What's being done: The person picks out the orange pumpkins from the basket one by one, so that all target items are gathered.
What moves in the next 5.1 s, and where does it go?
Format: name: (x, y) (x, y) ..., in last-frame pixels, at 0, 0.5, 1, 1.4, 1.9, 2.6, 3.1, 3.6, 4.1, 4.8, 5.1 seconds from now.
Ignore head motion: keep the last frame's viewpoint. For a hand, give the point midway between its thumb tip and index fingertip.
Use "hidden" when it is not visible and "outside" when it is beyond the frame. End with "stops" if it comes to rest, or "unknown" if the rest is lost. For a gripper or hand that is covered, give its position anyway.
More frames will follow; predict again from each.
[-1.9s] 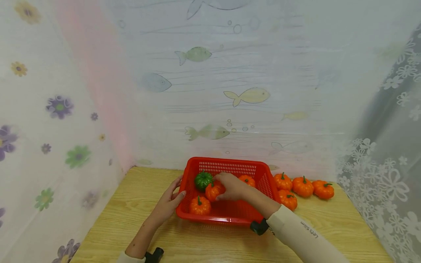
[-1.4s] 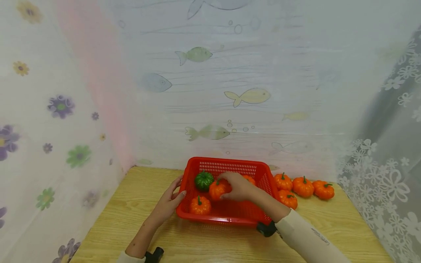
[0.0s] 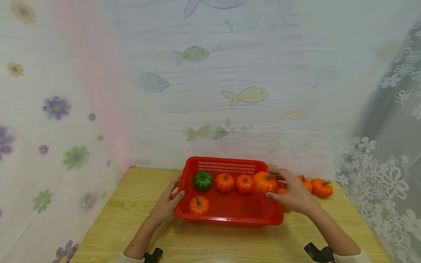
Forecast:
small orange pumpkin: (264, 183) (283, 185) (301, 191) (309, 194) (309, 203) stops
small orange pumpkin: (244, 184) (244, 184) (244, 184) (244, 184) (244, 184) (244, 184) (244, 184) (244, 184) (245, 184) (245, 182) (250, 176)
right hand: (264, 183) (283, 184) (299, 190) (307, 194) (307, 202) (293, 184) (264, 173) (245, 175) (240, 181) (242, 181) (246, 176)

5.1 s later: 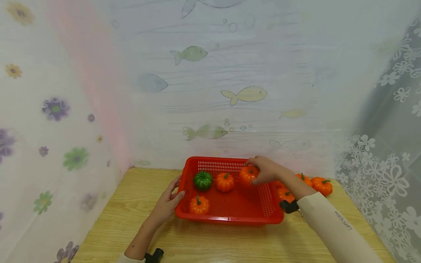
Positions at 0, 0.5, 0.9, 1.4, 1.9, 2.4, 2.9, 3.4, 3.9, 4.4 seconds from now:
small orange pumpkin: (249, 175) (264, 172) (279, 173) (297, 178) (320, 185) (334, 194) (334, 203) stops
right hand: (246, 175) (260, 172) (275, 171) (293, 177) (313, 183) (329, 193) (332, 200) (328, 201) (321, 188) (299, 176)

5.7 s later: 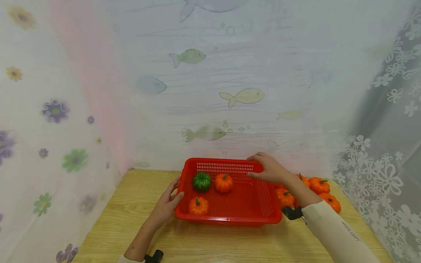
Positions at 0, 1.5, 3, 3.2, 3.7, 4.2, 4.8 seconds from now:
small orange pumpkin: (224, 183) (223, 183) (228, 180) (233, 182) (250, 186) (267, 193) (290, 204)
right hand: (246, 168) (220, 183) (226, 180) (231, 182) (248, 186) (265, 193) (287, 202)

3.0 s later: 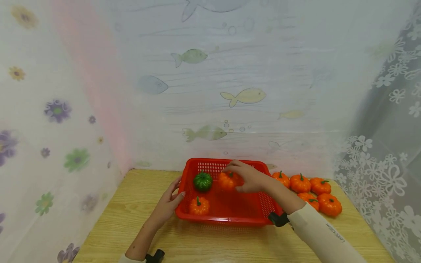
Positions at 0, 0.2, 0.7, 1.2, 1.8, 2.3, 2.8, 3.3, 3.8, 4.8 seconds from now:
small orange pumpkin: (229, 180) (234, 182) (251, 186) (269, 193) (291, 204) (295, 216) (291, 222) (290, 222) (283, 222) (283, 222)
right hand: (227, 181) (232, 182) (249, 186) (266, 193) (289, 203) (291, 215) (287, 220) (285, 220) (287, 205) (239, 183)

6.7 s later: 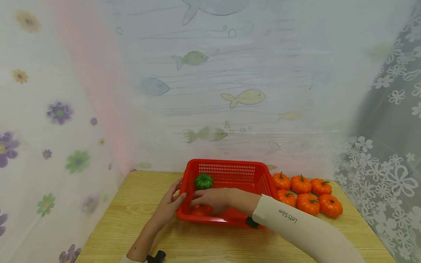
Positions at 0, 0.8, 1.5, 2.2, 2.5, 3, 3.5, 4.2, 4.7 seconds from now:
small orange pumpkin: (201, 208) (205, 208) (216, 204) (236, 195) (245, 193) (263, 195) (280, 201) (304, 210) (318, 219)
right hand: (198, 213) (202, 211) (214, 205) (234, 197) (242, 196) (260, 197) (275, 202) (298, 210) (311, 220)

